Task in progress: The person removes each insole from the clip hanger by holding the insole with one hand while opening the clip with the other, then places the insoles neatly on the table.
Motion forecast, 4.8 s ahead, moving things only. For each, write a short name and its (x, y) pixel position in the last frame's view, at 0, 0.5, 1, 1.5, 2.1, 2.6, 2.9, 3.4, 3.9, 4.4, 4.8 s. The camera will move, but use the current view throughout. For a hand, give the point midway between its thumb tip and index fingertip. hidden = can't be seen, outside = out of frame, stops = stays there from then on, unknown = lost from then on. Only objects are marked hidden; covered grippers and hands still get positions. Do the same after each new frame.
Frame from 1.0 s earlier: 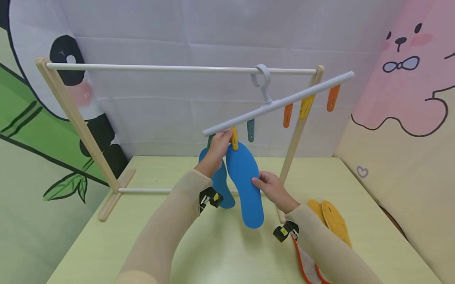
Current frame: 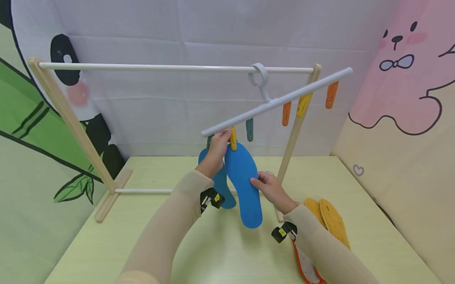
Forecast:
blue insole: (245, 185) (243, 184) (244, 185) (244, 185) (245, 187) (245, 190) (246, 191) (246, 192) (247, 192) (250, 192) (255, 193)
right hand: (244, 179) (243, 179) (243, 180) (243, 181) (245, 181) (246, 185) (246, 186) (247, 187) (247, 188) (250, 188) (255, 188)

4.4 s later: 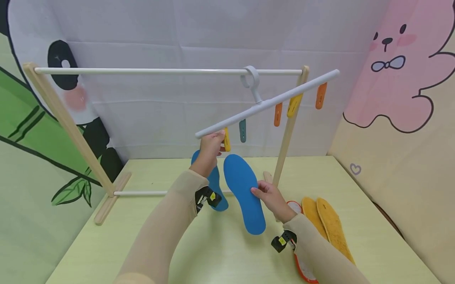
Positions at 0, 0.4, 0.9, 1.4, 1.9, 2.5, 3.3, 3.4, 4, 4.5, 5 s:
blue insole: (245, 192) (250, 193) (257, 195) (272, 195) (288, 202) (298, 210) (303, 218) (305, 220) (309, 225) stops
blue insole: (213, 181) (213, 181) (213, 181) (213, 181) (213, 181) (213, 181) (213, 181) (213, 181) (213, 181) (213, 181) (212, 167)
left hand: (219, 133) (219, 134) (221, 133) (219, 133) (218, 131) (218, 131) (218, 132) (219, 131) (218, 131) (217, 135) (203, 142)
right hand: (245, 188) (250, 188) (256, 188) (270, 188) (285, 195) (294, 202) (301, 211) (303, 213) (309, 217) (315, 220) (316, 213)

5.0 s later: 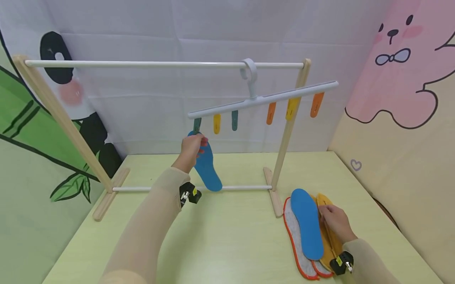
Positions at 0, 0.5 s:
left hand: (199, 137) (185, 129)

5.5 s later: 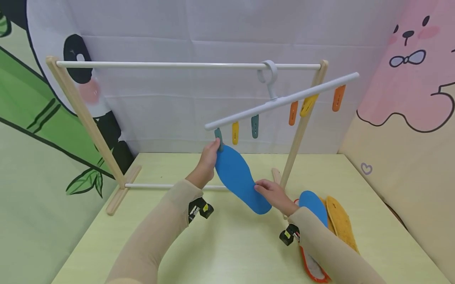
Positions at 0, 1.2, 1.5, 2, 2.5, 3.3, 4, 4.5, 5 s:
blue insole: (240, 180) (243, 184) (243, 184) (244, 184) (243, 184) (244, 186) (246, 188) (247, 193) (252, 193)
left hand: (216, 143) (214, 134) stops
right hand: (248, 186) (250, 190) (249, 190) (250, 190) (249, 190) (250, 192) (252, 193) (253, 197) (258, 198)

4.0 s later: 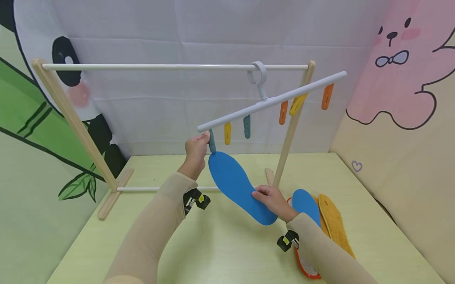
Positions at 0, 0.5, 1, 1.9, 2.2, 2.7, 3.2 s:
blue insole: (239, 189) (241, 193) (246, 193) (259, 195) (263, 196) (271, 199) (276, 202)
left hand: (204, 135) (204, 136) (204, 136) (201, 136) (199, 136) (197, 135) (194, 132)
right hand: (246, 193) (246, 197) (251, 198) (262, 199) (265, 199) (273, 202) (279, 206)

